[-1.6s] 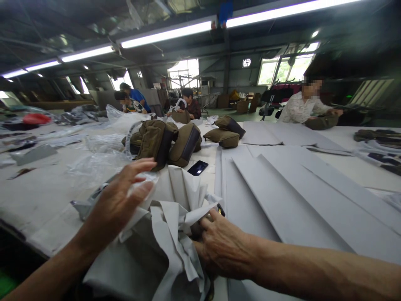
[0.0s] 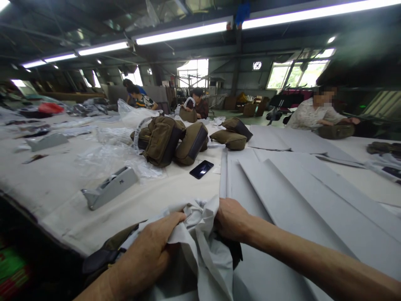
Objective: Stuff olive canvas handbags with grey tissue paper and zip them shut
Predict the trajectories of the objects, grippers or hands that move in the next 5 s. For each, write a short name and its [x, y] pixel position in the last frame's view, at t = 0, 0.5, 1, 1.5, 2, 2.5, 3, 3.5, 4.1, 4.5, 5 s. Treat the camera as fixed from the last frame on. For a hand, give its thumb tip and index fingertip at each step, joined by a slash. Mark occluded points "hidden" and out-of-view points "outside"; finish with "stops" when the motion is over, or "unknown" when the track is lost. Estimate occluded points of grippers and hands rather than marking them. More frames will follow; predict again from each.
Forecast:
olive canvas handbag: [163, 272] [169, 265] [170, 278] [167, 270] [173, 270] [168, 271] [176, 259] [179, 274] [165, 278] [169, 275] [171, 274]
grey tissue paper sheet: [191, 247] [201, 254] [177, 263] [184, 232] [182, 234] [176, 230] [180, 222] [180, 237] [153, 239] [155, 244] [158, 243]
right hand: [217, 221]/[213, 218] [212, 219]/[209, 221] [202, 265]/[200, 255] [215, 250]/[206, 225] [214, 257]/[210, 249] [204, 252]/[194, 241] [207, 260]/[194, 239] unknown

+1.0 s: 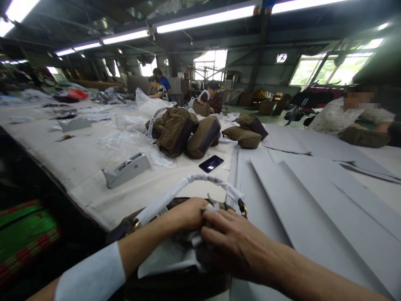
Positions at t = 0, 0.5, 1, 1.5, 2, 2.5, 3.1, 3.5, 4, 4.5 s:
olive canvas handbag: [179, 259] [176, 251] [180, 253] [176, 252] [183, 243] [184, 257] [173, 258] [176, 256] [178, 256] [180, 255]
grey tissue paper sheet: [185, 247] [194, 219] [190, 222] [185, 217] [189, 211] [187, 224] [165, 222] [165, 226] [167, 226] [175, 229]
left hand: [208, 213]/[206, 217] [172, 248]/[182, 243] [176, 242]/[183, 225] [171, 235]/[178, 235] [168, 267]/[176, 231] [147, 250]/[151, 242] [144, 252]/[148, 249] [138, 242]/[136, 246] [140, 247]/[141, 252] [131, 236]/[137, 250]
right hand: [210, 253]/[208, 244] [224, 242]/[217, 217] [220, 248]/[217, 240] [212, 242]/[202, 230] [213, 249]/[202, 228] unknown

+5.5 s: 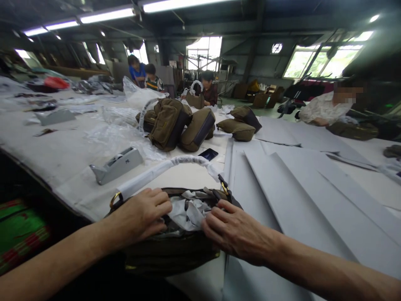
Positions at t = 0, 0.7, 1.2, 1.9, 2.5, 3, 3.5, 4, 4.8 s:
olive canvas handbag: [175, 241] [176, 239] [172, 239] [176, 240] [178, 237] [180, 232] [183, 229] stops
grey tissue paper sheet: [185, 212] [173, 209] [154, 209] [156, 219] [162, 220] [168, 212] [177, 211] [171, 209] [166, 211]
left hand: [164, 222]/[169, 214] [183, 236]/[184, 235] [208, 223]/[214, 198] [220, 220]/[215, 209] [223, 215]/[223, 207] [210, 215]/[209, 218] [209, 199]/[209, 193] [212, 230]/[210, 207] [211, 218]/[211, 217]
right hand: [208, 234]/[201, 222] [208, 239]/[207, 236] [220, 221]/[218, 203] [234, 218]/[233, 208] [237, 206]/[233, 203] [241, 206]/[235, 204] [238, 211]/[238, 205] [233, 201]/[238, 194] [220, 220]/[219, 220]

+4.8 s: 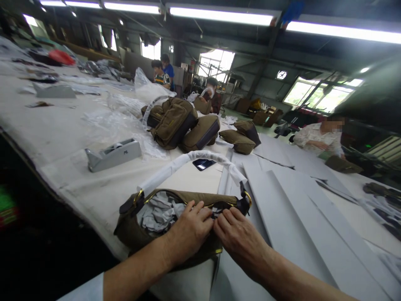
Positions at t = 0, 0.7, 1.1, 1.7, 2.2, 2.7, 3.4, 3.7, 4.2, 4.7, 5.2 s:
olive canvas handbag: [179, 232] [176, 228] [179, 228] [179, 223] [179, 223] [178, 219] [173, 223] [173, 223] [176, 222] [179, 225] [176, 223]
grey tissue paper sheet: [164, 213] [163, 214] [161, 215] [164, 204] [168, 205] [169, 202] [166, 211] [166, 211] [170, 208] [169, 209] [166, 209]
left hand: [210, 228]/[210, 227] [211, 226]/[215, 217] [212, 223]/[211, 220] [208, 215]/[212, 211] [218, 223]/[217, 212] [217, 209]/[219, 211] [219, 213]/[222, 212] [232, 208]/[227, 208] [231, 202]/[230, 210] [221, 210]/[222, 216] [208, 225]/[210, 212]
right hand: [220, 231]/[218, 231] [211, 203]/[210, 204] [213, 217]/[216, 218] [230, 209]/[225, 206] [233, 197]/[236, 198] [234, 204]/[228, 199] [239, 209]/[231, 205] [239, 209]/[231, 207] [238, 208]/[234, 204] [239, 207]/[235, 206] [228, 206]/[224, 208]

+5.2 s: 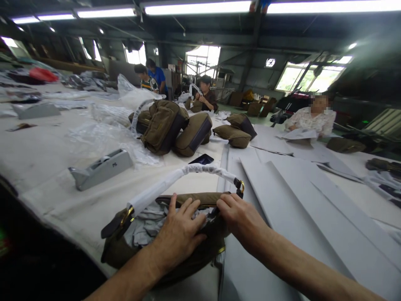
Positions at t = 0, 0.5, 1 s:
olive canvas handbag: [166, 238] [176, 237] outside
grey tissue paper sheet: [154, 224] [162, 216] [162, 256]
left hand: [203, 234]/[204, 220] [193, 236]/[196, 230] [194, 293]/[191, 300]
right hand: [223, 210]/[219, 212] [225, 211]/[222, 216] [245, 284]/[243, 290]

